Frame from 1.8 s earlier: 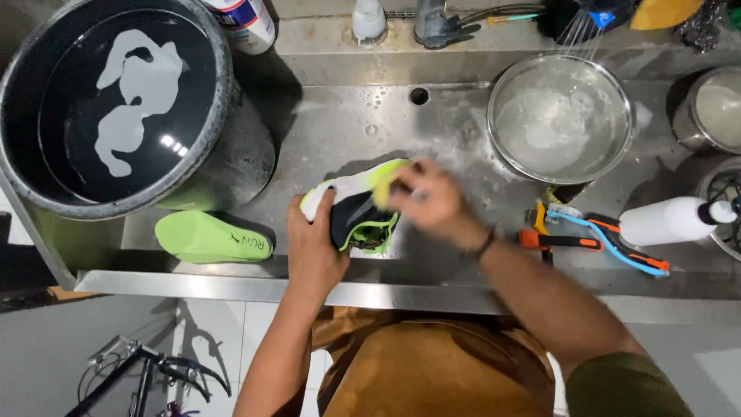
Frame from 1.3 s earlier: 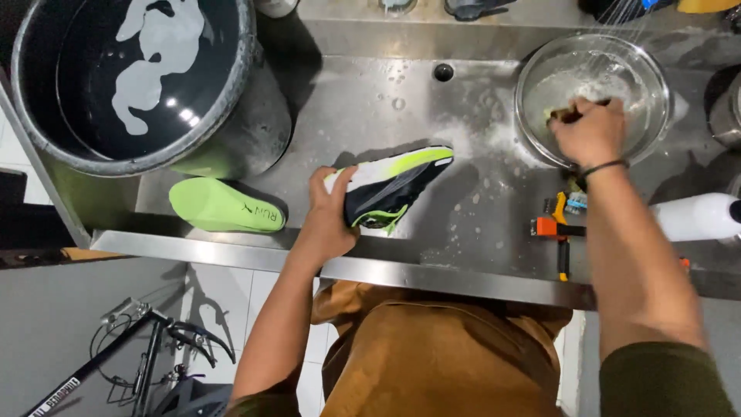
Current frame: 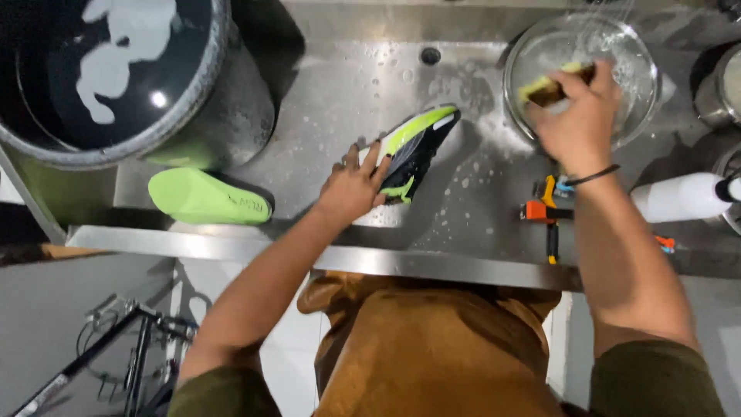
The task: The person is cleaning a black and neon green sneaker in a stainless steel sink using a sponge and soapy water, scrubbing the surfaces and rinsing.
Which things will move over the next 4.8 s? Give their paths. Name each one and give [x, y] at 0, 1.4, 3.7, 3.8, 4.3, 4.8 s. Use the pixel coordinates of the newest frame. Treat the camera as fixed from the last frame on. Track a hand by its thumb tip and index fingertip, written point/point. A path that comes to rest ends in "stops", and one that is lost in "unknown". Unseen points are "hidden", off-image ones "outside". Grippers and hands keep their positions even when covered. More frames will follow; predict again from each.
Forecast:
black and neon green sneaker: [408, 153] [404, 133] [411, 144] [411, 144] [402, 142] [404, 136]
wooden scrub brush with yellow bristles: [556, 86] [431, 122] [558, 84] [554, 103] [432, 124] [393, 158]
left hand: [386, 197]/[389, 157] [384, 162]/[384, 150] [387, 171]/[388, 168] [382, 171]/[385, 170] [373, 162]/[380, 161] [374, 169]/[380, 165]
right hand: [526, 106]/[545, 81] [417, 145]/[427, 131] [531, 113]/[553, 82] [535, 113]/[554, 90] [415, 151]/[427, 126] [385, 172]/[396, 151]

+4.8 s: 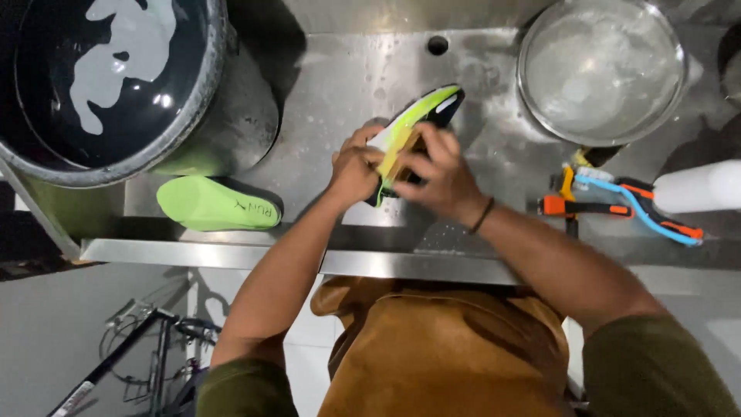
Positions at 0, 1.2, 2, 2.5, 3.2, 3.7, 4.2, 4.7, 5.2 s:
black and neon green sneaker: [411, 130] [373, 144] [371, 140] [384, 149] [424, 110] [417, 112] [416, 143] [379, 125] [378, 128]
wooden scrub brush with yellow bristles: [401, 154] [390, 116] [427, 76] [565, 66] [415, 188] [427, 146] [590, 104] [493, 114] [461, 141]
left hand: [381, 165]/[387, 161] [370, 200]/[351, 134] [366, 191]/[339, 122] [361, 155]/[363, 126] [393, 132]/[392, 102] [395, 129]/[392, 100] [399, 133]/[379, 130] [359, 123]/[364, 128] [360, 134]/[360, 132]
right hand: [393, 169]/[404, 147] [382, 139]/[388, 119] [411, 88]/[426, 71] [542, 89]/[573, 56] [420, 203]/[411, 172] [423, 191]/[418, 159] [565, 100]/[586, 96] [467, 125]/[479, 101] [454, 139]/[462, 121]

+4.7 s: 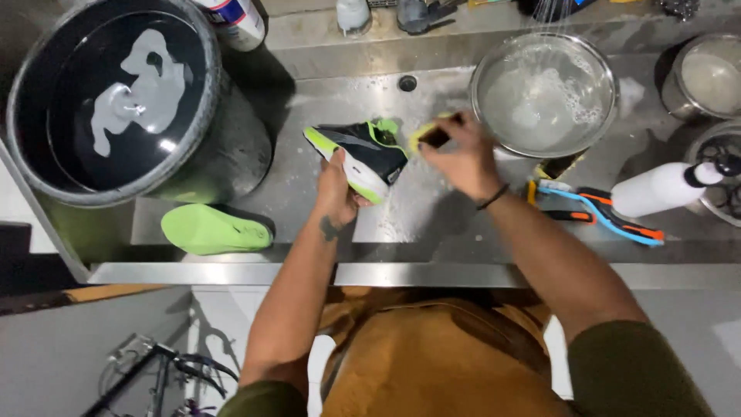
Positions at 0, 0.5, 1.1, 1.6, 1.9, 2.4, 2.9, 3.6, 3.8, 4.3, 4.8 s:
black and neon green sneaker: [360, 156] [360, 159] [369, 156] [363, 147] [395, 140] [426, 149] [425, 131] [411, 113] [415, 110] [413, 170] [412, 165]
wooden scrub brush with yellow bristles: [433, 134] [415, 160] [511, 117] [471, 202] [480, 211] stops
left hand: [341, 155]/[348, 161] [343, 165]/[346, 164] [354, 159]/[345, 151] [352, 154]/[351, 157] [401, 148]/[369, 149] [433, 150]/[403, 128] [417, 160]/[398, 106] [412, 154]/[393, 96] [411, 152]/[401, 85] [404, 169]/[418, 162] [395, 164]/[415, 156]
right hand: [426, 148]/[432, 128] [419, 162]/[425, 147] [491, 125]/[509, 109] [462, 214]/[469, 195] [564, 98]/[564, 93] [532, 81]/[527, 81] [525, 65]/[520, 66] [536, 80]/[528, 86] [504, 71]/[493, 83] [530, 94]/[524, 105] [445, 154]/[439, 152]

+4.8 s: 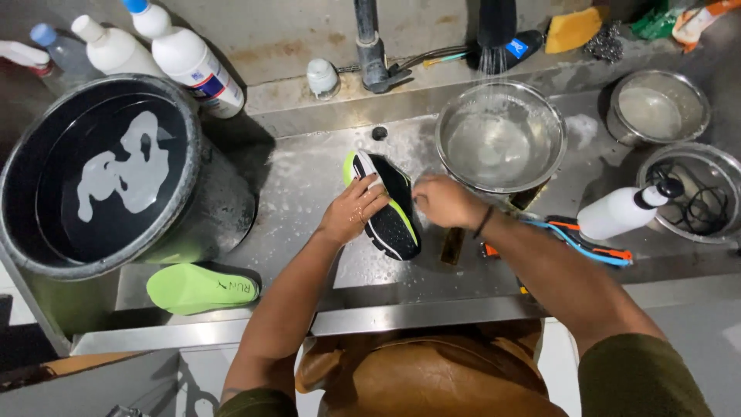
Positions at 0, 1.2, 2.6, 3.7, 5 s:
black and neon green sneaker: [386, 205] [395, 198] [393, 194] [354, 190] [348, 160]
white spray bottle with black nozzle: [622, 211] [622, 211] [622, 211] [625, 213] [474, 211]
left hand: [369, 204]/[387, 197] [379, 204]/[378, 214] [394, 212]/[391, 206] [340, 195]/[347, 193] [342, 180]/[315, 151]
right hand: [413, 194]/[408, 192] [462, 161]/[475, 199] [428, 185]/[412, 173] [643, 211]/[701, 178] [478, 184]/[489, 148]

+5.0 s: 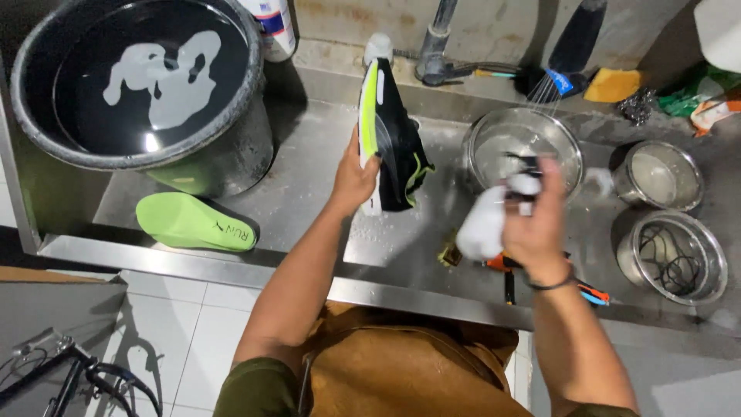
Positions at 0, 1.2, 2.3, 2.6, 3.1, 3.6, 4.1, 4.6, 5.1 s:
black and neon green sneaker: [390, 137] [383, 162] [415, 190] [407, 182] [402, 183] [408, 202] [395, 201] stops
white spray bottle with black nozzle: [496, 218] [443, 233] [476, 217] [464, 249] [461, 239] [476, 230] [623, 235] [611, 244] [617, 244]
left hand: [379, 154]/[360, 118] [356, 152]/[371, 157] [396, 172]/[412, 164] [391, 167]/[401, 156] [400, 161]/[394, 163] [402, 181]/[417, 170] [385, 184]/[390, 185] [358, 180]/[357, 183] [370, 200]/[356, 196]
right hand: [517, 190]/[543, 159] [433, 213]/[432, 181] [474, 184]/[487, 148] [446, 219]/[442, 185] [450, 216]/[449, 181] [489, 198]/[506, 162] [651, 237]/[698, 211] [645, 240]/[689, 228] [525, 227]/[579, 196]

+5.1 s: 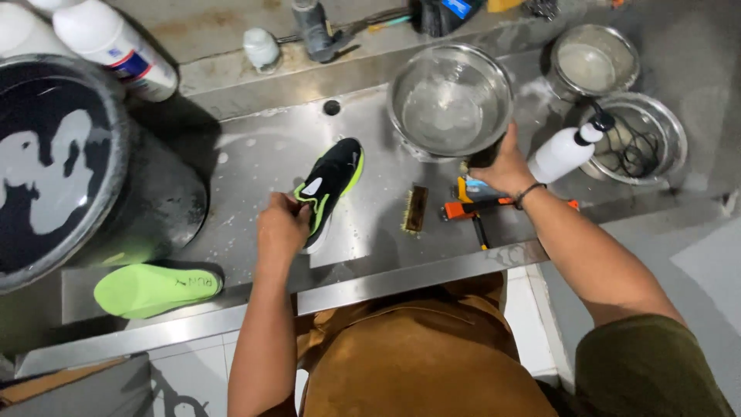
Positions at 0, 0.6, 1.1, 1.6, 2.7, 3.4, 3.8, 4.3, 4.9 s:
black and neon green sneaker: [329, 191] [329, 183] [313, 195] [312, 191] [313, 198] [316, 200] [316, 205] [316, 217] [315, 211]
wooden scrub brush with yellow bristles: [486, 154] [461, 113] [354, 139] [312, 193] [327, 174] [338, 148] [322, 167] [323, 176] [323, 153]
left hand: [306, 204]/[292, 205] [309, 209]/[308, 213] [298, 222]/[300, 222] [308, 225]/[307, 226] [312, 225]/[301, 228] [320, 231]/[320, 235] [326, 235]/[326, 237] [332, 241]/[333, 249] [331, 243]/[331, 250]
right hand: [468, 170]/[509, 120] [451, 132]/[462, 102] [343, 151]/[343, 135] [298, 199]/[297, 176] [322, 182]/[323, 157] [317, 163]/[326, 140] [313, 175]/[315, 154] [313, 187]/[312, 163] [317, 162]/[321, 145]

